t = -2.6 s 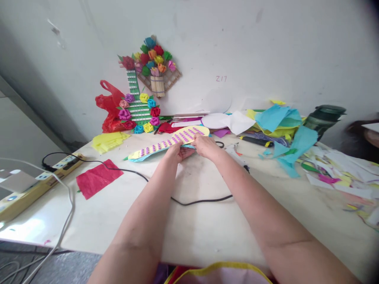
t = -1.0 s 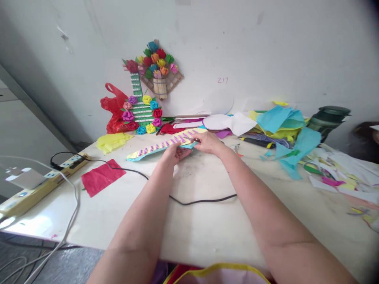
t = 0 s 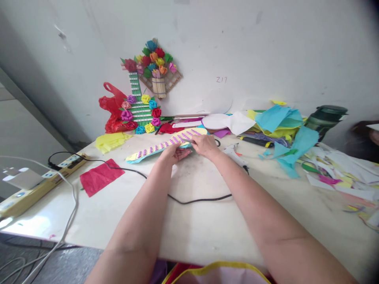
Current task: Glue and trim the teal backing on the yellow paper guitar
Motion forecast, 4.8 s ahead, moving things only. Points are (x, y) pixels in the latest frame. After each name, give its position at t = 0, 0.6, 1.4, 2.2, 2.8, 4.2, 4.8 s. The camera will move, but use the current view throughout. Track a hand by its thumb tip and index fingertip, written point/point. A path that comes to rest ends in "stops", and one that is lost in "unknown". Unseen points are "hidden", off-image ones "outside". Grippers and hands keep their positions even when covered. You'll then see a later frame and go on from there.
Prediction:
black-handled scissors: (217, 143) (217, 143) (217, 143) (217, 143) hidden (202, 159) (205, 158)

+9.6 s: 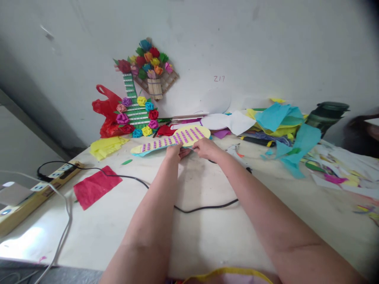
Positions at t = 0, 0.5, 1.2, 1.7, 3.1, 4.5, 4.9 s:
black-handled scissors: (210, 160) (208, 161) (205, 163) (217, 155) (210, 158) hidden hidden
right hand: (195, 150)/(192, 150) (195, 150)/(193, 149) (195, 151)/(193, 150) (197, 144)/(199, 148) (198, 140)/(199, 141) (204, 147)/(201, 146) (204, 147)/(201, 145)

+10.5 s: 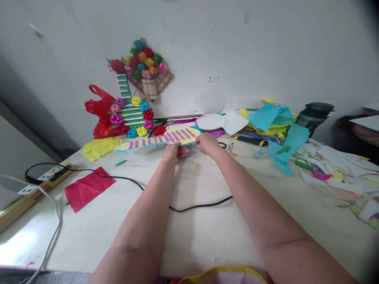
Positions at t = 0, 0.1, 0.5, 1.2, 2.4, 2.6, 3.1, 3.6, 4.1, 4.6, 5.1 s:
right hand: (198, 145)/(195, 145) (199, 146)/(195, 146) (198, 146)/(195, 145) (201, 144)/(197, 144) (200, 145)/(195, 144) (200, 145)/(195, 144) (198, 145)/(189, 140) (197, 146)/(187, 144) (198, 146)/(191, 144) (201, 146)/(196, 144) (201, 145)/(195, 144)

